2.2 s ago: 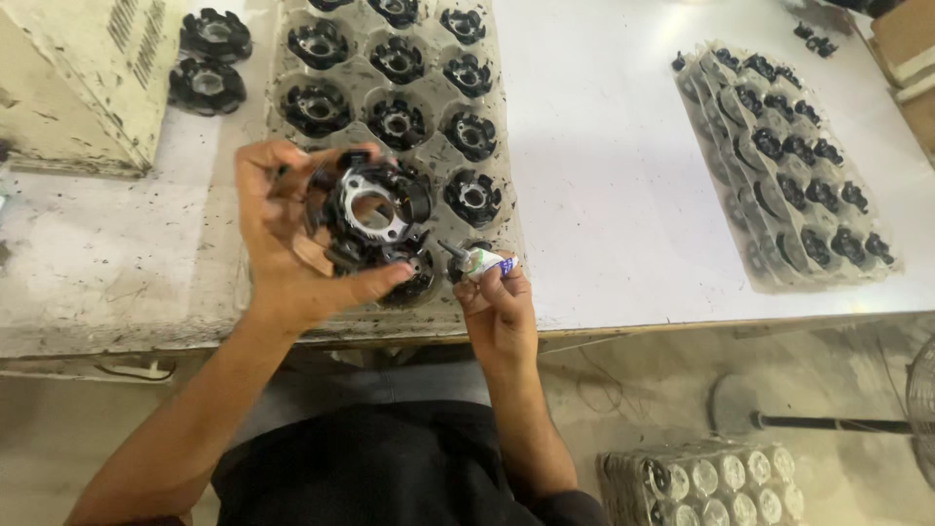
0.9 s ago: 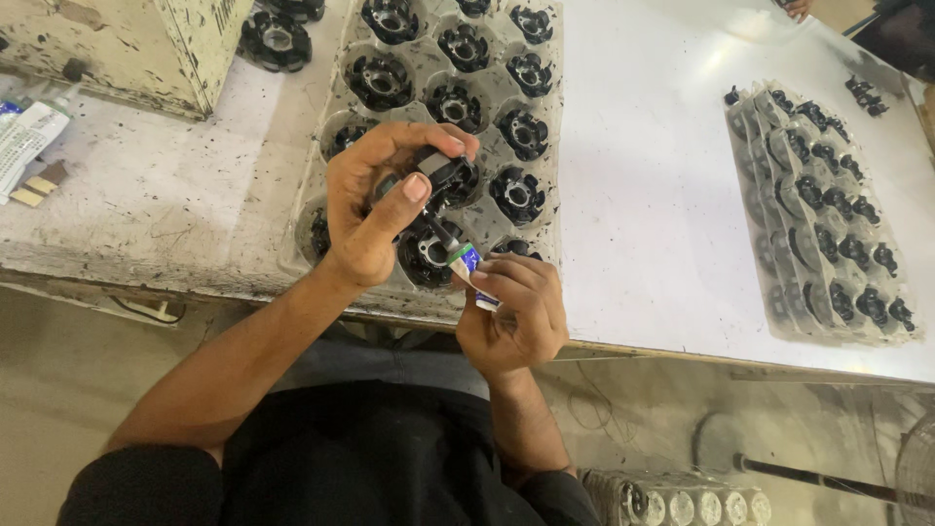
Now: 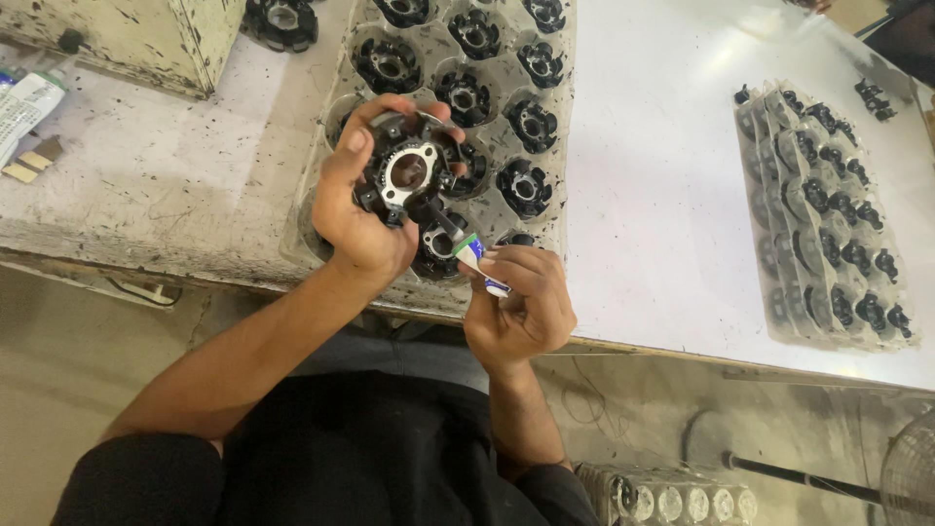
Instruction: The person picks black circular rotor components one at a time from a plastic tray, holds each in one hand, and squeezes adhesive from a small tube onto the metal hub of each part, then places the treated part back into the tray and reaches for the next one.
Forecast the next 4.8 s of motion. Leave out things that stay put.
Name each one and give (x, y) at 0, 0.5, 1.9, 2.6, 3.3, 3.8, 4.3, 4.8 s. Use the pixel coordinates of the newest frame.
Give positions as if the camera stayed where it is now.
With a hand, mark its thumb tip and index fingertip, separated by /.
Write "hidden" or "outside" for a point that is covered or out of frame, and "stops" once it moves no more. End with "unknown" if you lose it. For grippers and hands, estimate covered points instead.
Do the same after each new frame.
small adhesive tube: (472, 254) (501, 257) (478, 261) (516, 281) (514, 289) (535, 324) (514, 320) (490, 317)
black circular rotor: (408, 171) (406, 183) (413, 197) (320, 127) (269, 102) (256, 94) (276, 100) (271, 95)
left hand: (356, 134)/(405, 105) (356, 150)/(409, 140) (374, 161)/(418, 158) (250, 92)/(312, 69) (239, 56)/(249, 52) (288, 114)/(219, 52) (310, 135)/(248, 68) (295, 125)/(239, 69)
right hand: (467, 255)/(491, 263) (496, 258)/(522, 260) (485, 268)/(494, 272) (514, 286)/(536, 290) (516, 301)/(535, 306) (537, 341)/(555, 343) (513, 330)/(537, 334) (491, 327)/(514, 331)

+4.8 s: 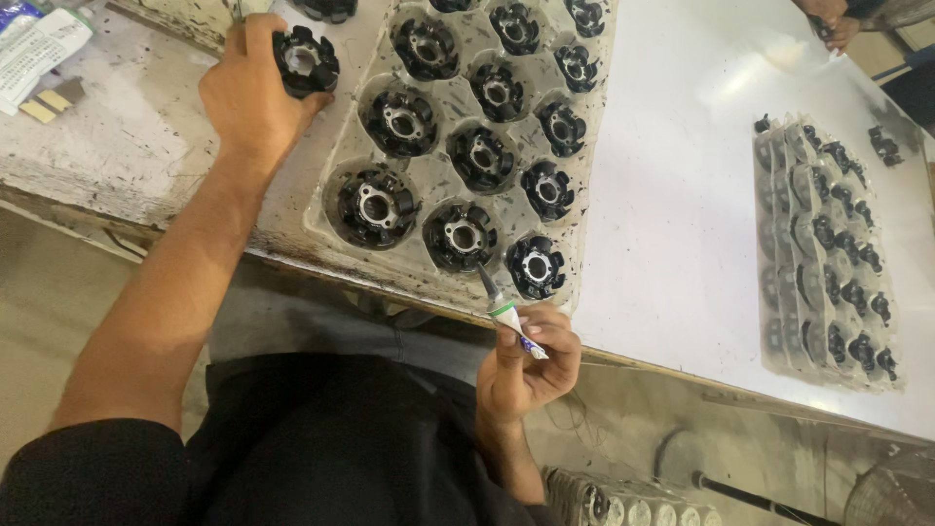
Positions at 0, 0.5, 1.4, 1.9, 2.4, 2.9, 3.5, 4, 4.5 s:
small adhesive tube: (507, 317) (492, 313) (545, 299) (551, 259) (540, 251) (483, 268) (470, 280) (470, 285) (525, 248)
black circular rotor: (304, 63) (297, 38) stops
black circular rotor: (374, 206) (374, 206) (374, 206) (382, 212) (407, 144) (415, 189) (427, 215) (425, 213) (408, 119)
left hand: (323, 97)/(275, 32) (323, 79)/(312, 84) (366, 193)/(357, 175) (404, 255)/(380, 218) (349, 118)/(400, 113) (368, 160)/(430, 151) (388, 180)/(448, 175) (386, 184)/(445, 175) (389, 142)/(422, 61)
right hand: (507, 327)/(529, 333) (493, 325)/(515, 329) (547, 311)/(567, 312) (563, 274)/(571, 261) (526, 251)/(546, 252) (467, 264)/(501, 277) (465, 272)/(485, 283) (473, 283)/(486, 290) (514, 249)/(545, 264)

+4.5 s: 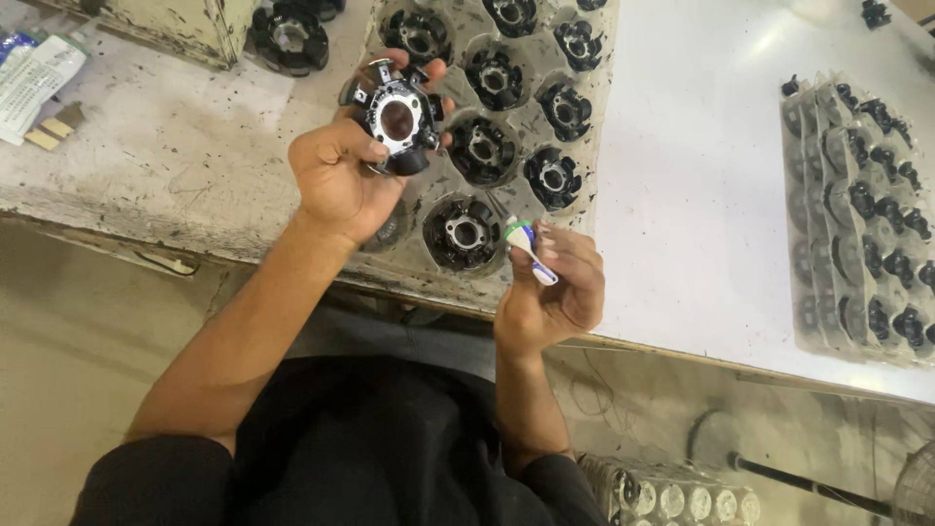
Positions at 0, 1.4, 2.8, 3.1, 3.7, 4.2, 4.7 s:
small adhesive tube: (524, 244) (474, 224) (498, 191) (498, 193) (504, 196) (543, 206) (551, 182)
black circular rotor: (394, 118) (399, 125) (438, 90) (438, 89) (420, 94) (377, 218) (370, 208)
left hand: (376, 144)/(404, 57) (386, 102)/(425, 68) (428, 75)/(472, 42) (427, 72)/(469, 46) (374, 54)/(431, 32) (390, 177)/(395, 177) (431, 150)/(388, 121)
right hand: (513, 245)/(547, 259) (468, 223)/(502, 238) (487, 190)/(524, 214) (489, 194)/(526, 220) (506, 206)/(542, 220) (553, 212)/(584, 211) (571, 189)/(576, 180)

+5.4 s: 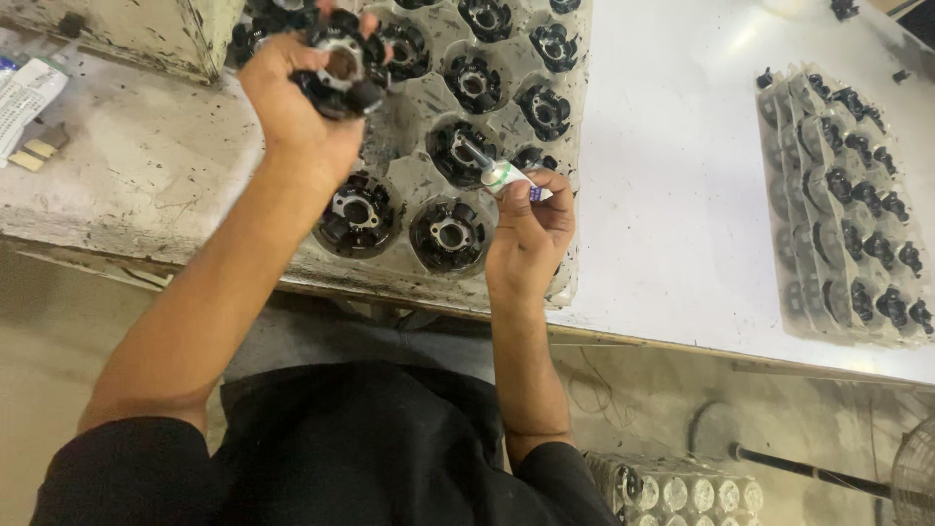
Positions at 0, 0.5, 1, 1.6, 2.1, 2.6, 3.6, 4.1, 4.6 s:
small adhesive tube: (507, 178) (482, 194) (471, 206) (461, 219) (466, 204) (464, 206) (461, 200) (464, 203) (477, 207)
black circular rotor: (340, 64) (260, 17) (274, 66) (220, 105) (221, 61) (368, 110) (390, 119) (391, 120) (383, 137)
left hand: (341, 42)/(335, 5) (276, 16)/(266, 7) (291, 70)/(302, 51) (210, 84)/(196, 74) outside/(227, 15) (337, 85)/(378, 53) (385, 109)/(418, 70) (375, 106)/(411, 69) (337, 106)/(393, 86)
right hand: (522, 186)/(531, 183) (493, 200)/(510, 195) (485, 214)/(499, 202) (474, 219)/(486, 211) (468, 215)/(489, 200) (461, 211)/(486, 211) (466, 207)/(482, 207) (462, 202)/(486, 211) (469, 207)/(501, 217)

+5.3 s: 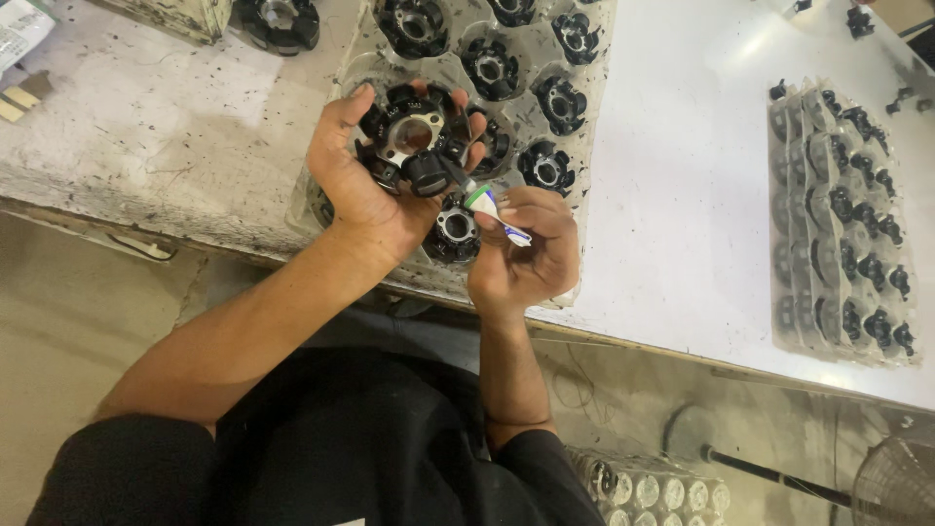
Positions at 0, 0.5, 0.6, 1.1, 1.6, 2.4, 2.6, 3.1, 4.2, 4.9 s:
small adhesive tube: (486, 206) (522, 194) (526, 185) (565, 186) (584, 185) (499, 194) (485, 213) (478, 215) (493, 249) (486, 254)
black circular rotor: (413, 136) (402, 48) (397, 108) (378, 93) stops
black circular rotor: (489, 143) (489, 143) (489, 143) (489, 143) (489, 143) (406, 109) (414, 136) (413, 148) (431, 175) (431, 175)
left hand: (361, 93)/(416, 90) outside/(412, 17) (414, 44)/(418, 59) (467, 137)/(467, 118) (491, 175)/(466, 138) (351, 61)/(410, 56) (345, 83)/(416, 92) (354, 97)/(417, 107) (397, 186)/(441, 124) (417, 181)/(453, 129)
right hand: (481, 202)/(515, 215) (521, 196)/(545, 200) (526, 189)/(549, 188) (575, 194)/(591, 188) (593, 188)/(606, 192) (492, 198)/(521, 205) (473, 212)/(504, 225) (472, 214)/(497, 225) (483, 243)/(514, 254) (485, 251)/(506, 259)

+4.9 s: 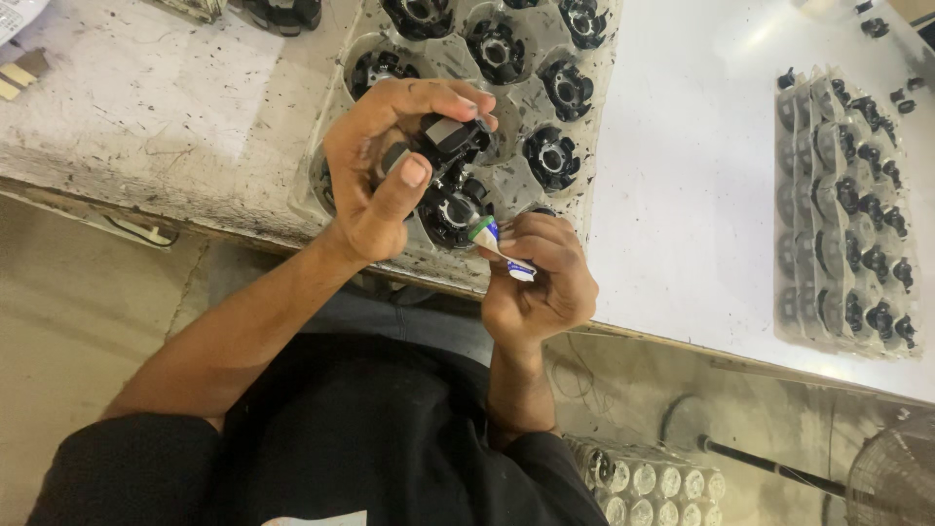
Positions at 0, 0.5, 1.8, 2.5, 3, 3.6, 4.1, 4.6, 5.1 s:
small adhesive tube: (491, 240) (491, 243) (574, 252) (568, 229) (560, 191) (493, 228) (492, 231) (495, 230) (524, 225)
black circular rotor: (441, 150) (443, 148) (487, 134) stops
black circular rotor: (456, 212) (456, 212) (456, 212) (456, 212) (419, 107) (445, 136) (442, 141) (450, 143) (422, 138)
left hand: (423, 162)/(460, 109) (416, 154)/(455, 105) (508, 99)/(511, 100) (486, 261)/(455, 216) (413, 138)/(414, 66) (418, 115)/(459, 85) (442, 141)/(474, 114) (434, 123)/(471, 91) (370, 102)/(425, 81)
right hand: (490, 236)/(511, 244) (493, 241)/(513, 249) (570, 256)/(596, 264) (579, 240)/(597, 221) (569, 204)/(585, 194) (483, 227)/(514, 243) (483, 225)/(517, 244) (488, 223)/(514, 239) (516, 221)/(549, 232)

